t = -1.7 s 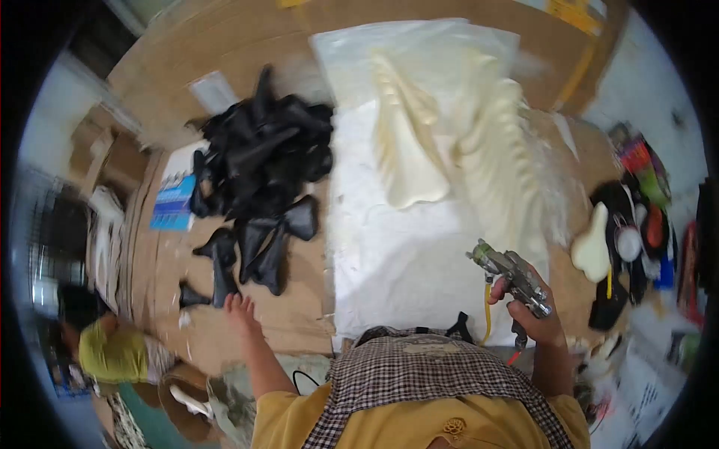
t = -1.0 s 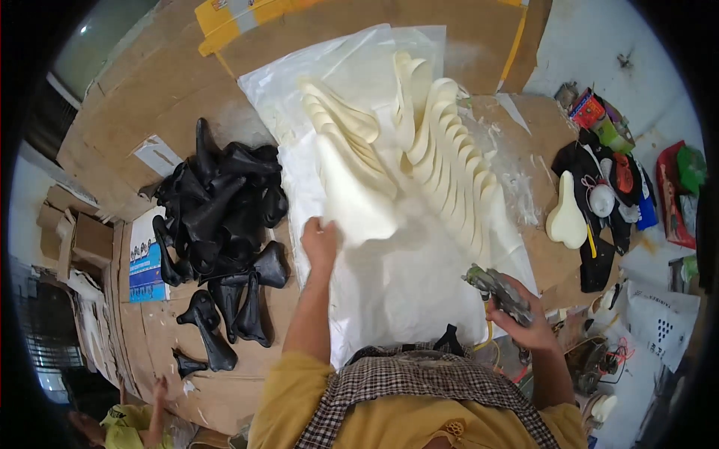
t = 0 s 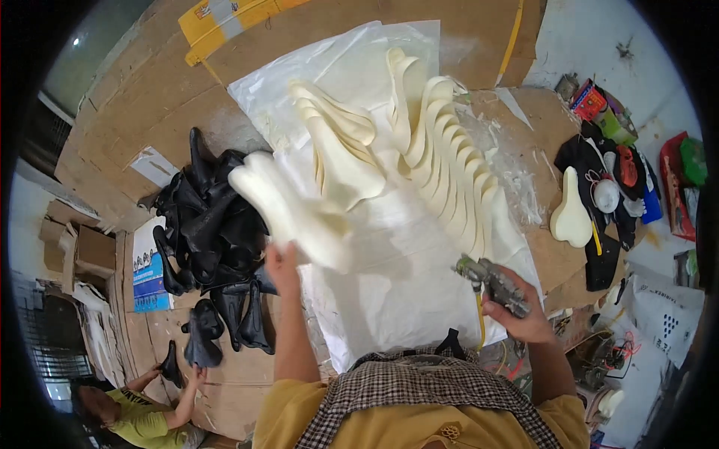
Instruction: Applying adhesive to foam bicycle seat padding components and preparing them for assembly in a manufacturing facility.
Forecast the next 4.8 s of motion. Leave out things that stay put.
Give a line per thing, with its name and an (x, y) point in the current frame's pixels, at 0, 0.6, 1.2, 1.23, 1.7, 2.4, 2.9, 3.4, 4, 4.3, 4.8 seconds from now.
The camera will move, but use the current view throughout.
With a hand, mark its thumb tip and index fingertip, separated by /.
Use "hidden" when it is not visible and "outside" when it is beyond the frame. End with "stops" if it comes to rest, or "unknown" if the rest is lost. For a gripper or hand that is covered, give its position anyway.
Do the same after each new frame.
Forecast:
metal adhesive spray gun: (494, 284) (498, 279) (477, 277) (476, 276) (478, 286) (512, 256) (481, 252) (472, 258) (470, 238) (472, 231) (476, 218)
bunch of cream foam saddle pads: (298, 216) (376, 187) (204, 412) (197, 423) outside hidden hidden hidden hidden hidden hidden
bunch of cream foam saddle pads: hidden hidden hidden hidden hidden (343, 153) (299, 183) (340, 165) (336, 196) (273, 213) (368, 223)
left hand: (296, 243)/(292, 239) (356, 203)/(348, 195) (239, 384)/(242, 388) (232, 406)/(238, 409) (255, 430)/(250, 438) (309, 214)/(297, 205) (286, 211)/(280, 205) (319, 184)/(314, 177) (313, 220)/(311, 209) (264, 242)/(263, 234) (345, 239)/(339, 222)
right hand: (489, 309)/(494, 269) (485, 306)/(492, 266) (477, 298)/(467, 268) (475, 298)/(464, 268) (478, 309)/(465, 276) (493, 290)/(497, 243) (472, 281)/(478, 238) (466, 284)/(471, 243) (462, 264)/(469, 224) unknown

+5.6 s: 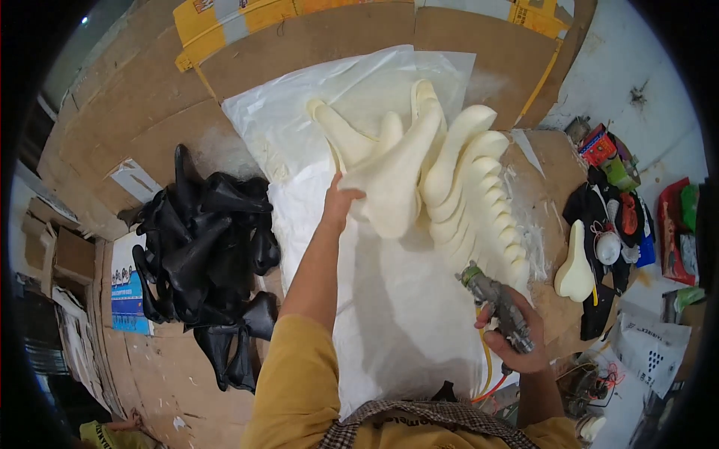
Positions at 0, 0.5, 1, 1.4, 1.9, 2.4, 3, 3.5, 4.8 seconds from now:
metal adhesive spray gun: (497, 305) (499, 303) (508, 291) (485, 292) (461, 302) (427, 362) (510, 409) (579, 409) (600, 392)
bunch of cream foam saddle pads: (391, 180) (328, 181) (232, 273) (343, 167) (358, 199) outside hidden hidden hidden
left hand: (361, 199)/(347, 174) (303, 223)/(293, 209) (235, 309)/(229, 293) (327, 194)/(319, 177) (322, 232)/(312, 216) outside (237, 429)/(233, 415) (403, 323)/(397, 308) (471, 303)/(468, 298)
right hand: (485, 337)/(497, 287) (487, 331)/(495, 286) (493, 322)/(506, 266) (476, 317)/(483, 278) (454, 324)/(455, 288) (434, 382)/(413, 351) (503, 426)/(502, 395) (570, 425)/(580, 398) (593, 408)/(600, 380)

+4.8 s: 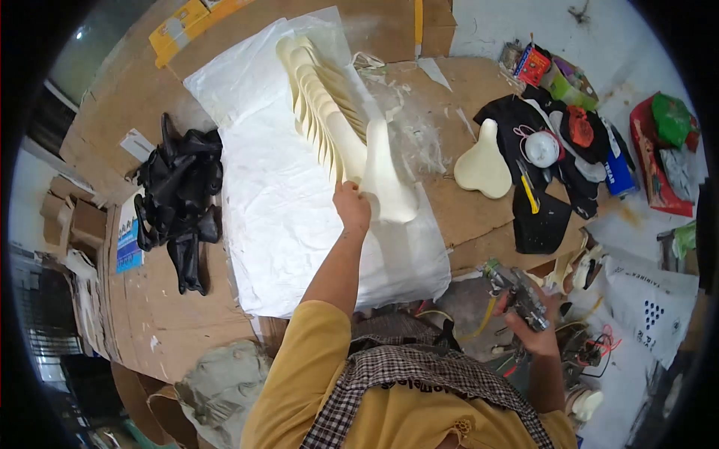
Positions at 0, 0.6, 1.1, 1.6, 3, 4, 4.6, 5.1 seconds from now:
metal adhesive spray gun: (517, 294) (527, 242) (508, 255) (473, 250) (485, 245) (483, 216) (431, 225) (429, 250)
bunch of cream foam saddle pads: (385, 177) (315, 219) (377, 162) (135, 355) hidden hidden hidden hidden
small stack of cream foam saddle pads: hidden (356, 155) hidden hidden (342, 151) (308, 187) (291, 206) (284, 244)
cream foam saddle pad: hidden hidden hidden hidden hidden hidden (325, 180) (311, 189)
left hand: (357, 193)/(353, 188) (299, 241)/(294, 233) (354, 181)/(350, 179) (161, 374)/(158, 378) (321, 184)/(318, 187) (280, 209)/(277, 213) (266, 224)/(265, 225) (285, 210)/(282, 210)
right hand: (506, 318)/(514, 275) (516, 271)/(518, 231) (498, 275)/(501, 242) (476, 274)/(470, 245) (479, 269)/(483, 231) (478, 240)/(474, 201) (423, 250)/(426, 211) (420, 274)/(425, 236)

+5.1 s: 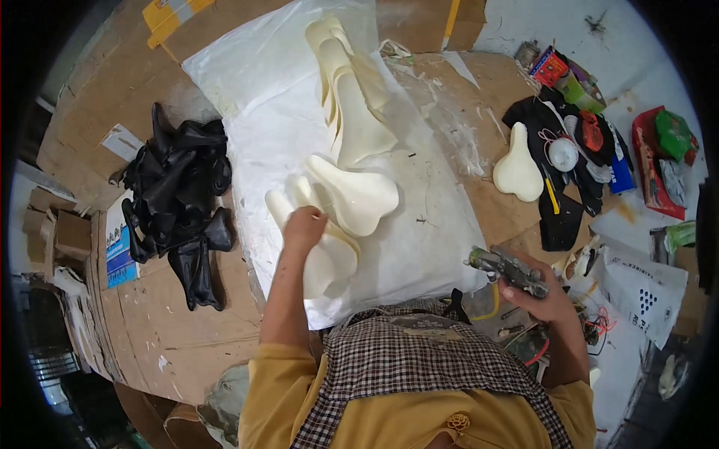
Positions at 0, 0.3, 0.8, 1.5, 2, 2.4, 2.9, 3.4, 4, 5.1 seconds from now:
metal adhesive spray gun: (509, 269) (524, 260) (553, 235) (509, 227) (513, 218) (543, 197) (488, 195) (527, 180) (477, 182) (482, 151)
cream foam saddle pad: (359, 129) (359, 129) (354, 124) (407, 206) (416, 199) stops
cream foam saddle pad: hidden hidden hidden (342, 131) (359, 109) (332, 117) (246, 179) stops
cream foam saddle pad: hidden hidden hidden hidden hidden (363, 67) (363, 67) (354, 96) (386, 238) (386, 238)
cream foam saddle pad: hidden hidden hidden hidden (329, 49) (329, 49) (329, 49) (329, 49) (293, 72) (280, 96)
left hand: (320, 217)/(314, 217) (341, 211)/(335, 222) (332, 157)/(324, 147) (344, 175)/(328, 176) (326, 129)/(321, 117) (300, 141)/(300, 141) (309, 144)/(290, 131) (333, 130)/(332, 121) (283, 98)/(278, 103) (280, 125)/(280, 124)
right hand: (504, 292)/(502, 254) (513, 288)/(514, 241) (537, 265)/(540, 220) (505, 253)/(506, 212) (505, 247)/(507, 204) (533, 230)/(529, 182) (480, 223)/(482, 179) (511, 210)/(511, 167) (474, 214)/(469, 164) (468, 181)/(470, 130)

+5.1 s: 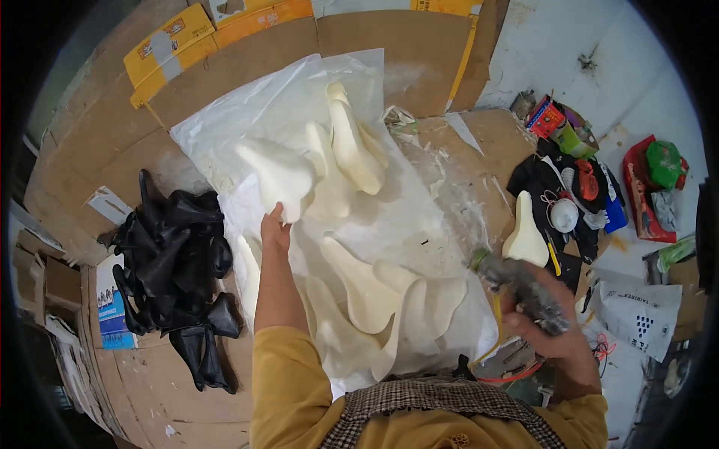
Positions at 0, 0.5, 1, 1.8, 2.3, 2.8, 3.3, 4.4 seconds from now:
metal adhesive spray gun: (522, 290) (540, 270) (542, 255) (549, 241) (540, 234) (523, 245) (479, 284) hidden
cream foam saddle pad: (281, 176) (290, 193) (274, 198) (274, 198) (274, 198) (274, 198) (274, 198) hidden
bunch of cream foam saddle pads: (356, 146) (356, 146) (353, 142) (370, 130) (347, 147) (373, 129) (384, 128) (339, 365)
left hand: (280, 205)/(278, 201) (284, 215)/(282, 214) (333, 181)/(321, 169) (325, 169)/(324, 164) (309, 182)/(303, 173) (335, 160)/(334, 153) (339, 144)/(335, 135) (353, 409)/(344, 397)
right hand: (508, 319)/(512, 265) (521, 307)/(534, 249) (526, 300)/(530, 246) (527, 284)/(533, 243) (516, 279)/(517, 242) (502, 281)/(509, 248) (479, 308)/(487, 278) (421, 321)/(414, 313)

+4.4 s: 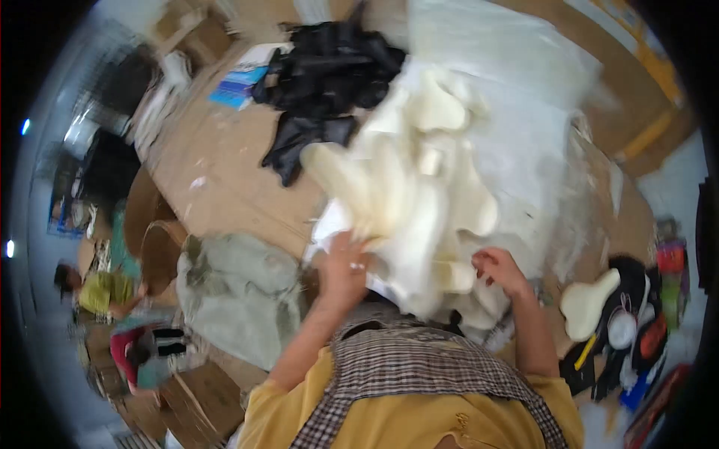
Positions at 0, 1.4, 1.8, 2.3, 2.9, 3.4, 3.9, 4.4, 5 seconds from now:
bunch of cream foam saddle pads: (399, 219) (139, 207) (157, 254) (170, 278) (170, 278) (170, 278) hidden hidden hidden
cream foam saddle pad: hidden hidden hidden hidden (370, 195) (370, 195) (370, 195) (370, 195) (397, 133)
cream foam saddle pad: hidden hidden (374, 135) (374, 135) (374, 135) (374, 135) (374, 135) (374, 135) (442, 82)
left hand: (370, 256)/(377, 237) (115, 306)/(112, 303) (280, 387)/(283, 387) (244, 290)/(241, 288) (271, 309)/(268, 307) (273, 301)/(272, 298) (270, 273)/(268, 270) (335, 160)/(338, 165) (374, 134)/(386, 140)
right hand: (478, 263)/(478, 256) (114, 208)/(127, 204) (280, 228)/(284, 226) (393, 194)/(389, 191) (369, 206)/(365, 202) (370, 221)/(367, 218) (373, 213)/(370, 203) (506, 146)/(500, 150) (461, 109)/(461, 115)

